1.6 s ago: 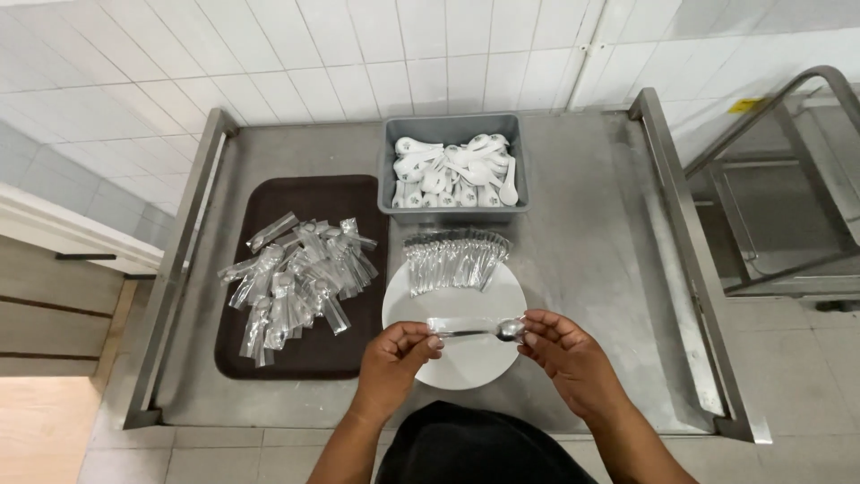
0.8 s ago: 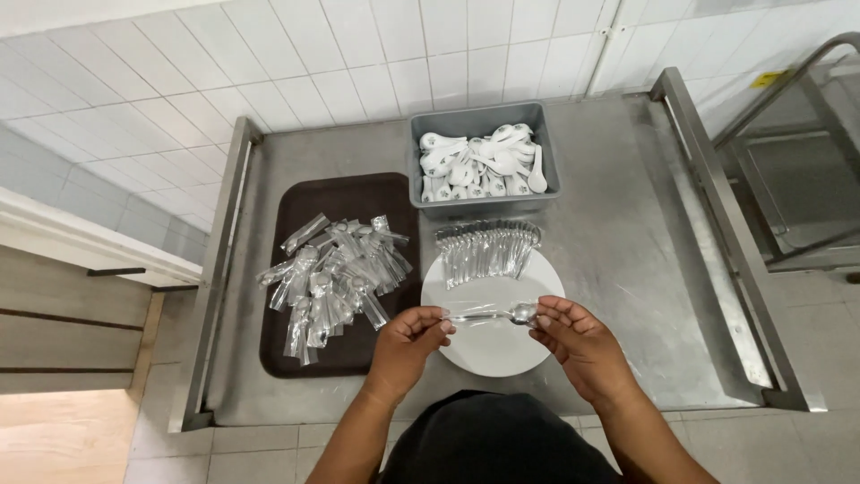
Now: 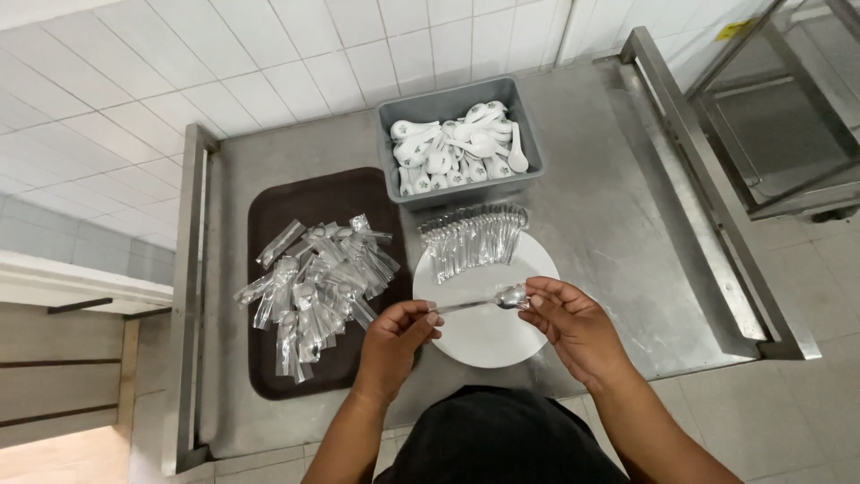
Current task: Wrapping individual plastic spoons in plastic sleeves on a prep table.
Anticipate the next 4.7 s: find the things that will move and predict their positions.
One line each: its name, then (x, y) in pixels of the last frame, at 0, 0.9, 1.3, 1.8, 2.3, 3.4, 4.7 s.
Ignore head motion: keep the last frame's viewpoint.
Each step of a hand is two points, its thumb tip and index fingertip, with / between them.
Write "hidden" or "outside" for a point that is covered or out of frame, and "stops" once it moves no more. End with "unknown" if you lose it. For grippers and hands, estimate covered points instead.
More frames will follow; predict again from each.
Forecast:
metal spoon in clear sleeve: (481, 302) (490, 289) (492, 285) (491, 286) (495, 289) (495, 303) (493, 302)
left hand: (435, 317)/(433, 306) (441, 303)/(442, 297) (443, 301)/(444, 294) (444, 303)/(445, 296) (447, 308)/(448, 300) (452, 315)/(453, 312) (451, 321)/(444, 303)
right hand: (534, 300)/(527, 281) (545, 284)/(536, 268) (546, 281)/(537, 264) (545, 282)/(537, 266) (549, 285)/(540, 269) (543, 299)/(539, 291) (545, 291)/(537, 282)

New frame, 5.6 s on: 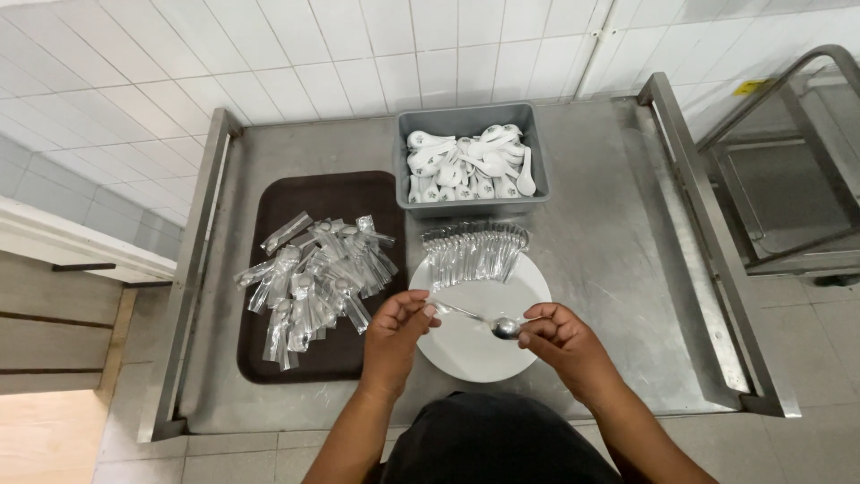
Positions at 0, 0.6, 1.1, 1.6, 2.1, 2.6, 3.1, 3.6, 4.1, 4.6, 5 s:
metal spoon in clear sleeve: (477, 319) (489, 320) (481, 317) (504, 329) (499, 331) (497, 335) (484, 314) (480, 315) (499, 347) (495, 327) (497, 330)
left hand: (429, 309)/(428, 295) (484, 281)/(482, 270) (457, 283)/(448, 258) (484, 378)/(480, 358) (498, 379)/(497, 370) (502, 388)/(477, 320) (478, 340)/(478, 291) (455, 285)/(464, 275) (484, 376)/(503, 377) (493, 384)/(499, 355) (494, 380)/(484, 379)
right hand: (523, 337)/(525, 320) (487, 379)/(493, 363) (504, 365)/(497, 349) (532, 295)/(531, 288) (508, 290)/(502, 285) (514, 296)/(491, 289) (482, 349)/(489, 356) (490, 367)/(497, 367) (519, 307)/(502, 295) (519, 304)/(504, 288) (511, 301)/(508, 278)

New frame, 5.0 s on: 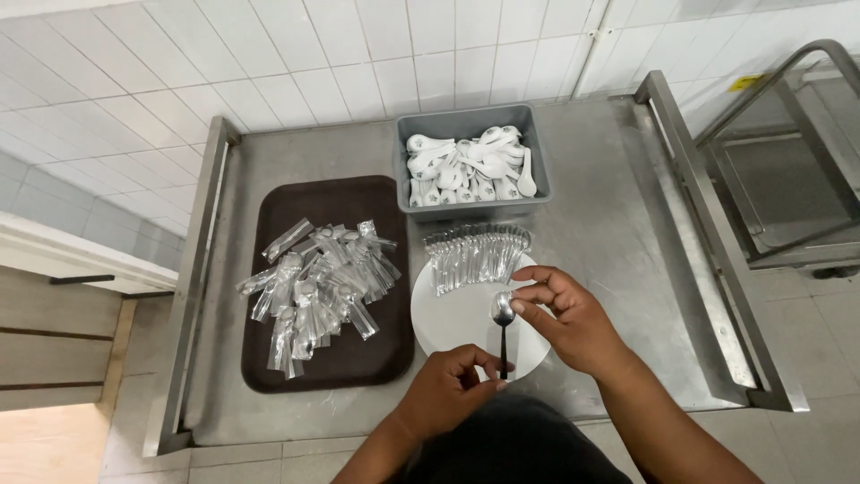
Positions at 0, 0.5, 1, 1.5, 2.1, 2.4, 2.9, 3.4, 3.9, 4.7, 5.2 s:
metal spoon in clear sleeve: (504, 333) (503, 331) (499, 362) (499, 342) (491, 350) (486, 342) (487, 329) (484, 326) stops
left hand: (503, 384)/(492, 383) (501, 382)/(494, 348) (498, 406)/(524, 380) (496, 369)/(505, 373) (483, 371)/(500, 384) (490, 380)/(498, 377) (466, 349)/(490, 364) (490, 372)/(483, 372) (495, 369)/(482, 375) (496, 362)/(493, 365) (497, 365)/(494, 364)
right hand: (517, 304)/(514, 281) (518, 303)/(509, 281) (499, 323)/(491, 313) (508, 308)/(513, 302) (506, 310)/(499, 305) (505, 311)/(510, 300) (504, 304)/(506, 293) (498, 300)/(494, 288) (504, 301)/(500, 292) (495, 336)/(488, 322) (493, 348)/(492, 340)

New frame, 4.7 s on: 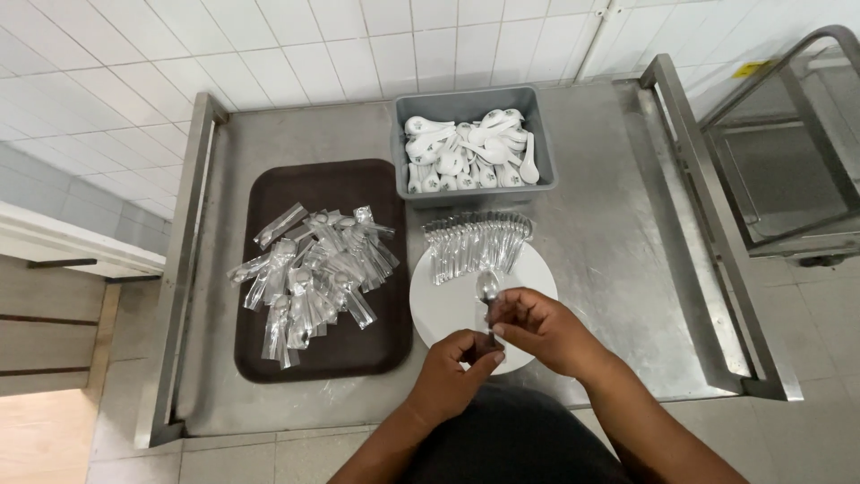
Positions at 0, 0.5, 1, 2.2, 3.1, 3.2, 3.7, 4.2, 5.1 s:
metal spoon in clear sleeve: (489, 311) (491, 313) (496, 317) (503, 330) (509, 335) (508, 331) (516, 349) (512, 334) (510, 329)
left hand: (499, 355)/(495, 356) (500, 357)/(497, 355) (505, 363)/(489, 371) (510, 376)/(508, 372) (495, 367)/(523, 358) (507, 370)/(522, 360) (519, 397)/(531, 389) (501, 370)/(523, 362) (509, 374)/(512, 369)
right hand: (498, 328)/(491, 313) (495, 339)/(495, 332) (505, 324)/(497, 305) (518, 303)/(505, 298) (520, 294)/(523, 286) (521, 295)/(523, 284) (526, 312)/(504, 284) (517, 303)/(514, 284) (531, 290)/(516, 290)

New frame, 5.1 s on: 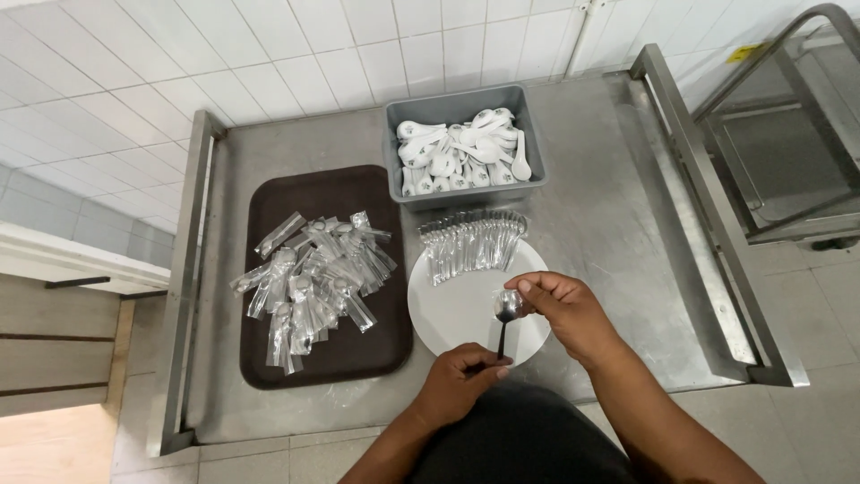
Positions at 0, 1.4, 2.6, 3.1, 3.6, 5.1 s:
metal spoon in clear sleeve: (504, 325) (531, 253) (513, 245) stops
left hand: (505, 370)/(508, 365) (476, 373)/(468, 358) outside/(423, 471) unknown
right hand: (522, 285)/(508, 286) (547, 241)/(544, 229) (528, 234)/(526, 227) (531, 228)/(533, 226) (557, 246)/(553, 242) (483, 350)/(514, 299)

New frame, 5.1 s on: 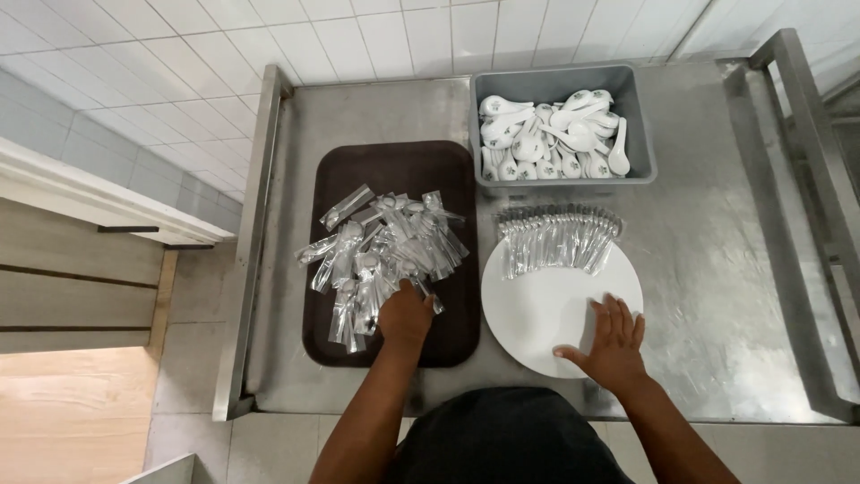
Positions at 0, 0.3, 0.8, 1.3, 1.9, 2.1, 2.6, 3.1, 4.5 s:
metal spoon in clear sleeve: (423, 289) (420, 298) (433, 306) (551, 333) (595, 333) (591, 330) (590, 331) (585, 329) (568, 303)
left hand: (432, 297)/(406, 293) (429, 305)/(411, 303) (439, 317)/(415, 301) (545, 352)/(532, 321) (594, 377)/(583, 352) (587, 376)/(580, 356) (584, 381)/(579, 363) (582, 380)/(575, 351) (531, 311)/(535, 321)
right hand: (554, 353)/(594, 304) (554, 347)/(590, 299) (549, 351)/(572, 313) (585, 310)/(567, 293) (609, 290)/(598, 281) (606, 292)/(593, 279) (612, 299)/(595, 282) (611, 306)/(594, 284) (618, 299)/(607, 285)

